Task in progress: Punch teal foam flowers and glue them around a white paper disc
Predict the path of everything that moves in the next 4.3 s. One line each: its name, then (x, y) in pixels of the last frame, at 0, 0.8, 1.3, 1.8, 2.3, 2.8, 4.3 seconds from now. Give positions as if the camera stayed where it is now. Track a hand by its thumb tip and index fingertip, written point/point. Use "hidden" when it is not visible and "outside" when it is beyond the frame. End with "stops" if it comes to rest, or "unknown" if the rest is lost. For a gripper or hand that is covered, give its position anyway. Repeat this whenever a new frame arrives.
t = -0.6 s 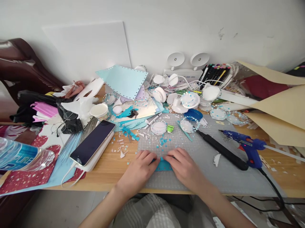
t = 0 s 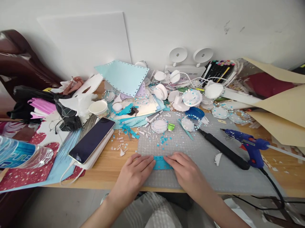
wide teal foam strip: (160, 163) (155, 164) (156, 164) (153, 163) (155, 163) (155, 163) (152, 157)
left hand: (149, 171)/(158, 163) (145, 161)/(150, 158) (147, 166)/(155, 158) (157, 177)/(164, 165) (145, 162)/(153, 152) (147, 165)/(152, 155) (157, 174)/(163, 158)
right hand: (172, 164)/(162, 159) (173, 169)/(162, 160) (170, 170)/(160, 163) (173, 168)/(161, 162) (170, 168)/(161, 162) (171, 169)/(162, 162) (184, 173)/(176, 165)

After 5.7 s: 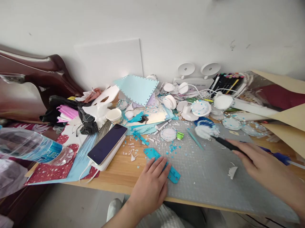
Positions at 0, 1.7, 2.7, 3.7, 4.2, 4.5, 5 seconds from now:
black utility knife: (234, 148) hidden (201, 193) (203, 187) (199, 184) (200, 182) (204, 171)
white paper disc edged with teal flowers: (205, 131) hidden (195, 144) stops
left hand: (168, 182)/(174, 166) (166, 182)/(172, 167) (165, 177)/(172, 166) (164, 178)/(174, 166) stops

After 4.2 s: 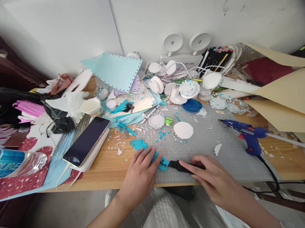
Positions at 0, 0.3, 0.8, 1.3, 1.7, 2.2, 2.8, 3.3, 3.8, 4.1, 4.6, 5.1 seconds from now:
narrow perforated teal foam offcut: hidden hidden hidden hidden (163, 157) (163, 156) (159, 152) (158, 150) stops
black utility knife: (187, 167) (187, 165) (192, 154) (193, 166) (181, 159) (178, 155) (177, 150) (176, 149) (181, 151) (177, 150) (182, 149) (192, 135)
white paper disc edged with teal flowers: (183, 130) (183, 130) (183, 130) (183, 130) (183, 130) (183, 130) (183, 130) (183, 130) (183, 130) (183, 130) (183, 130) (179, 125)
left hand: (153, 168)/(162, 156) (153, 169)/(162, 156) (152, 169)/(160, 157) (154, 172)/(165, 157) (152, 169)/(158, 153) (152, 171)/(159, 154) (153, 168)/(153, 148) (152, 168)/(153, 147) (155, 167)/(152, 145) stops
right hand: (198, 174)/(183, 162) (197, 171)/(182, 159) (200, 162)/(187, 150) (204, 174)/(189, 162) (193, 163)/(174, 155) (189, 158)/(169, 152) (185, 154)/(166, 149) (182, 152)/(166, 150) (185, 155)/(166, 148) (183, 154)/(166, 150) (191, 153)/(173, 146) (191, 136)/(189, 131)

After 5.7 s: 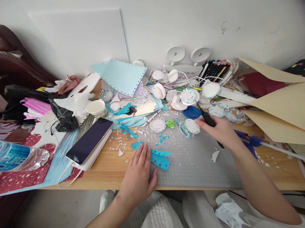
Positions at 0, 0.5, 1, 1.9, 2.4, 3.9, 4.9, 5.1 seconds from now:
wide teal foam strip: (153, 157) (153, 157) (157, 154) (163, 140) (166, 133) (152, 149) (153, 146) (155, 153)
narrow perforated teal foam offcut: (159, 153) (160, 153) (150, 142) (128, 115) (129, 131) (132, 135) stops
black utility knife: (209, 119) (236, 102) (195, 126) (198, 127) stops
white paper disc edged with teal flowers: (192, 126) (211, 112) (206, 116) stops
small green craft punch: (170, 124) (170, 124) (170, 124) (170, 124) (170, 124) (173, 130) (173, 133) (168, 142)
left hand: (155, 170)/(152, 149) (155, 170)/(152, 149) (153, 146)/(153, 150) (126, 114)/(127, 118) (128, 126)/(124, 129) (157, 141)/(150, 144) (161, 143)/(148, 150) (161, 151)/(151, 154)
right hand: (197, 122)/(199, 122) (221, 103)/(226, 99) (191, 126)/(190, 119) unknown

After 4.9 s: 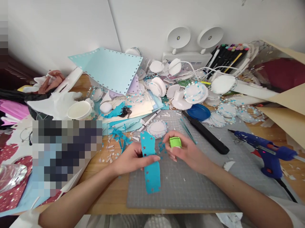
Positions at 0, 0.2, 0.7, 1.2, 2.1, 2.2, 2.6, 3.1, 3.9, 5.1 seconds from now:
wide teal foam strip: (151, 162) (153, 171) (156, 167) (156, 169) (157, 181) (157, 181) (157, 179) (158, 181) (160, 181) (157, 173)
small green craft punch: (175, 142) (169, 153) (171, 146) (167, 153) (167, 154) (167, 155) (166, 156) (162, 159) (162, 158) (164, 155)
left hand: (160, 160)/(144, 167) (160, 168)/(148, 172) (157, 156)/(150, 169) (158, 157)/(146, 173) (158, 163)/(142, 170) (157, 163)/(143, 170) (158, 162)/(144, 170) (158, 166)/(145, 171) (158, 165)/(144, 170) (158, 162)/(153, 168)
right hand: (167, 147)/(165, 144) (159, 160)/(161, 156) (167, 152)/(165, 147) (163, 165)/(169, 160) (159, 161)/(171, 161) (160, 162)/(171, 162) (159, 167)/(167, 164) (158, 171)/(160, 161) (159, 174)/(156, 155) (160, 171)/(160, 154)

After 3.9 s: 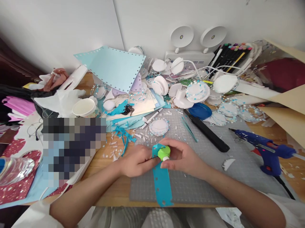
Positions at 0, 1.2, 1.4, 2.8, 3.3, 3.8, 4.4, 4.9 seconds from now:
wide teal foam strip: (162, 175) (159, 168) (159, 168) (162, 163) (160, 160) (158, 158) (159, 155) (161, 158)
small green craft punch: (164, 153) (166, 151) (166, 151) (166, 149) (167, 147) (170, 140) (169, 142) (165, 146)
left hand: (160, 160)/(146, 165) (159, 157)/(155, 163) (160, 157)/(154, 163) (161, 159)/(157, 159) (158, 151)/(147, 160) (156, 148)/(147, 159) (156, 148)/(150, 157) (157, 148)/(150, 161)
right hand: (161, 167)/(158, 151) (162, 165)/(162, 150) (162, 165)/(163, 152) (163, 156)/(161, 148) (163, 155)/(162, 144) (167, 144)/(164, 138) (165, 143)/(161, 141) (161, 155)/(161, 145)

